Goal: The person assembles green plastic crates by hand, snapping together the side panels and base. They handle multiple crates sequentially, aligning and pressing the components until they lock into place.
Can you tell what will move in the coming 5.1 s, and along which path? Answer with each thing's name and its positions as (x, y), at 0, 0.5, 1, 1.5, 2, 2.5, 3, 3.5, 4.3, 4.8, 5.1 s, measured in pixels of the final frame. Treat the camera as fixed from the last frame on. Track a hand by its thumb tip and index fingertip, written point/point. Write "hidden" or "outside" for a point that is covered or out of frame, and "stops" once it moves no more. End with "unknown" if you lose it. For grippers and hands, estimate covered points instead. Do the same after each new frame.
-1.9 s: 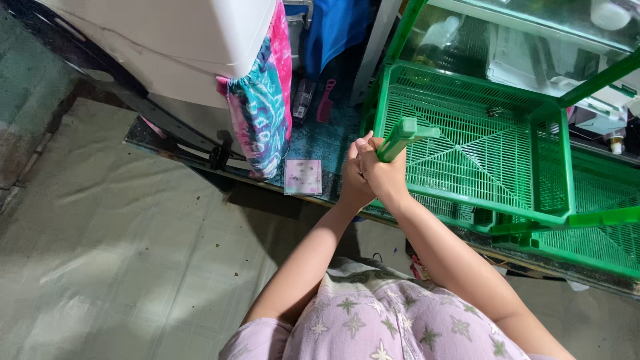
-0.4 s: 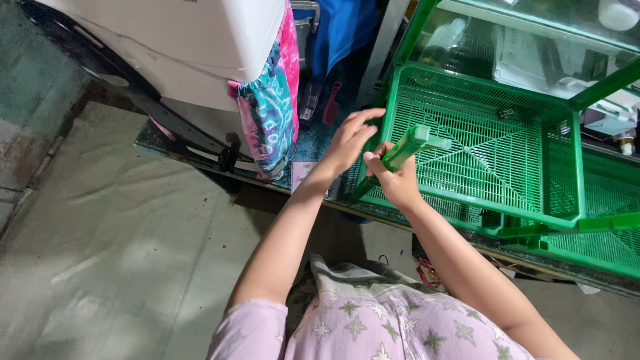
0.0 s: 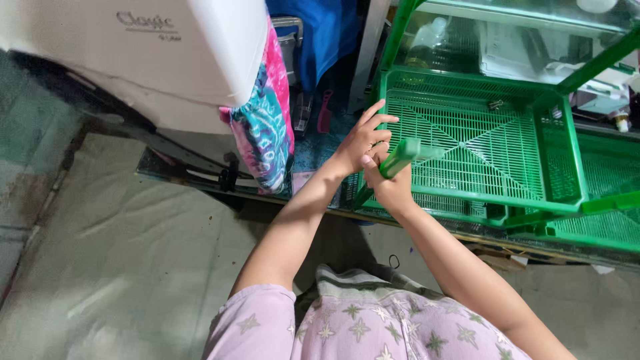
green plastic post: (398, 160) (400, 155) (390, 166) (393, 156) (384, 158) (389, 157) (381, 165) (437, 127) (517, 125) outside outside
left hand: (388, 143)/(383, 144) (385, 146)/(380, 149) (382, 161)/(385, 156) (378, 163)/(391, 156) (379, 166)/(384, 162) (376, 167)/(389, 156) (377, 167)/(391, 158) (383, 158)/(389, 156) (425, 138)/(436, 119) (570, 180)/(584, 143) (610, 194)/(622, 157)
right hand: (365, 159)/(372, 175) (367, 156)/(372, 173) (365, 161)/(372, 176) (362, 161)/(368, 174) (360, 163)/(366, 175) (360, 162)/(367, 173) (355, 172)/(364, 178) (391, 139)/(400, 153) (507, 145)/(494, 131) outside outside

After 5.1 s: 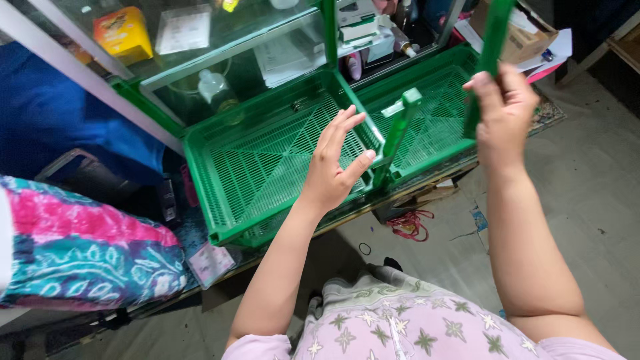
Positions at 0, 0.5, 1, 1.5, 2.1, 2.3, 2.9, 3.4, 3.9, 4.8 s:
green plastic post: (490, 55) (404, 126) (405, 146) hidden hidden hidden hidden hidden hidden hidden
green plastic post: (398, 130) (398, 130) (398, 130) (403, 125) (409, 118) (411, 119) (414, 126) (419, 130) (418, 121) (411, 128)
left hand: (372, 154)/(363, 117) (395, 166)/(373, 122) (392, 176)/(372, 129) (394, 178)/(375, 120) (398, 170)/(386, 122) (396, 170)/(390, 123) (393, 169)/(395, 124) (395, 173)/(393, 126) (402, 172)/(388, 126) (410, 151)/(396, 131)
right hand: (478, 76)/(476, 73) (401, 140)/(411, 133) (405, 133)/(409, 123) (376, 148)/(379, 143) (380, 121)/(388, 143) (383, 123)/(389, 143) (385, 126)/(390, 145) (388, 128)/(397, 146) (385, 128)/(401, 145) (427, 143)/(438, 108)

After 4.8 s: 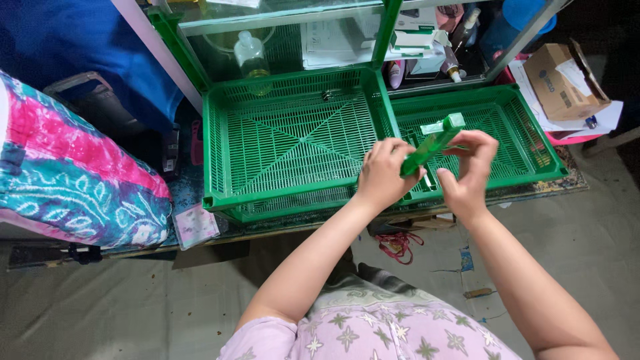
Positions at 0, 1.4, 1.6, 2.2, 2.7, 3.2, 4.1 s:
green plastic post: (428, 150) (420, 153) (417, 142) (421, 138) (421, 159) (435, 132) (430, 131)
left hand: (421, 172)/(412, 149) (401, 172)/(400, 137) (403, 179)/(399, 140) (405, 181)/(400, 140) (402, 179)/(404, 141) (405, 185)/(400, 137) (412, 188)/(400, 146)
right hand: (440, 169)/(461, 137) (390, 150)/(393, 158) (387, 144)/(394, 161) (390, 146)/(395, 157) (391, 155)/(406, 150) (396, 146)/(411, 160) (390, 146)/(402, 162)

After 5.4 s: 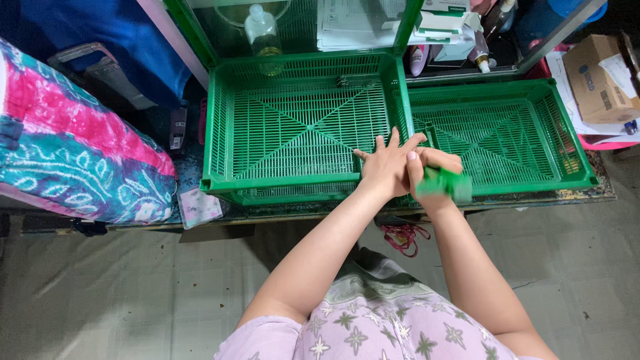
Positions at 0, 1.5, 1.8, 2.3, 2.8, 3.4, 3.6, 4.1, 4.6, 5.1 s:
green tiered basket rack: (308, 125) (297, 140) (286, 150) (284, 172) (275, 180) (279, 186) (273, 189) (276, 191) (280, 179) (280, 165)
green plastic post: (440, 184) (444, 146) stops
green plastic post: (407, 25) (407, 25) (407, 25) (435, 120) (416, 161) (391, 230) (364, 252) (346, 259) (352, 250) (360, 249)
left hand: (413, 181)/(423, 133) (397, 217)/(388, 167) (375, 240)/(375, 198) (336, 291)/(348, 246) (294, 301)/(310, 263) (237, 288)/(247, 269) (215, 272)/(226, 254) (212, 258)/(219, 230) (344, 278)/(353, 215) (349, 258)/(363, 209)
right hand: (413, 146)/(421, 164) (428, 145)/(448, 119) (408, 119)/(429, 87) (403, 140)/(409, 139) (386, 177)/(393, 178) (365, 231)/(376, 231) (342, 252)/(350, 251) (325, 258)/(328, 259) (324, 243)/(337, 250) (329, 230)/(351, 247)

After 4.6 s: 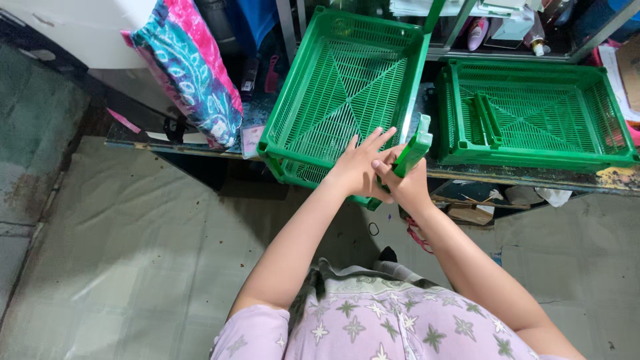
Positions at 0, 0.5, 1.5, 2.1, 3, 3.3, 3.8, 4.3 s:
green plastic post: (410, 157) (418, 151) (434, 132) (424, 134) (496, 79) (500, 95) (500, 89) (506, 92)
left hand: (386, 203)/(405, 145) (391, 191)/(412, 148) (400, 193)/(414, 140) (397, 187)/(413, 136) (412, 185)/(410, 123) (401, 145)/(392, 103) (387, 157)/(392, 114) (368, 172)/(385, 131)
right hand: (377, 161)/(387, 170) (383, 153)/(400, 171) (395, 147)/(405, 164) (395, 145)/(403, 163) (461, 125)/(465, 118) (466, 135)/(474, 121) (462, 135)/(487, 113) (452, 134)/(480, 112)

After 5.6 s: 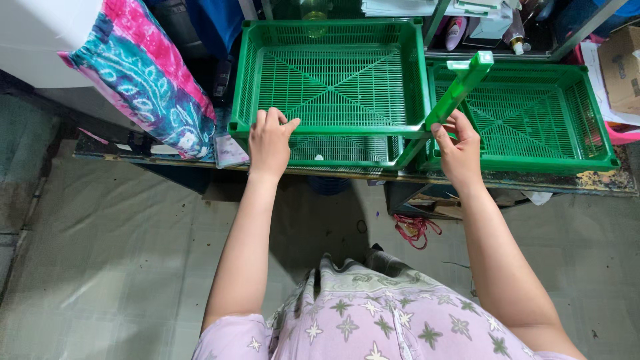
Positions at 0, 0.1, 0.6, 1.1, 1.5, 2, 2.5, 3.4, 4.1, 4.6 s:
green plastic post: (457, 92) (455, 95) (444, 107) (445, 112) (445, 123) (441, 102) (444, 121) (445, 90) (471, 71) (472, 105)
left hand: (286, 129)/(298, 122) (284, 130)/(296, 116) (392, 167)/(404, 100) (418, 166)/(413, 122) (412, 161)/(415, 115) (412, 161)/(416, 118) (407, 157)/(409, 117) (417, 164)/(415, 115) (419, 160)/(428, 105) (412, 159)/(430, 103)
right hand: (433, 126)/(437, 109) (431, 129)/(435, 115) (405, 134)/(411, 119) (402, 124)/(416, 140) (409, 117)/(410, 132) (404, 112)/(415, 133) (410, 116)/(409, 130) (406, 108)/(414, 127) (457, 95)/(456, 96) (463, 131)/(482, 109)

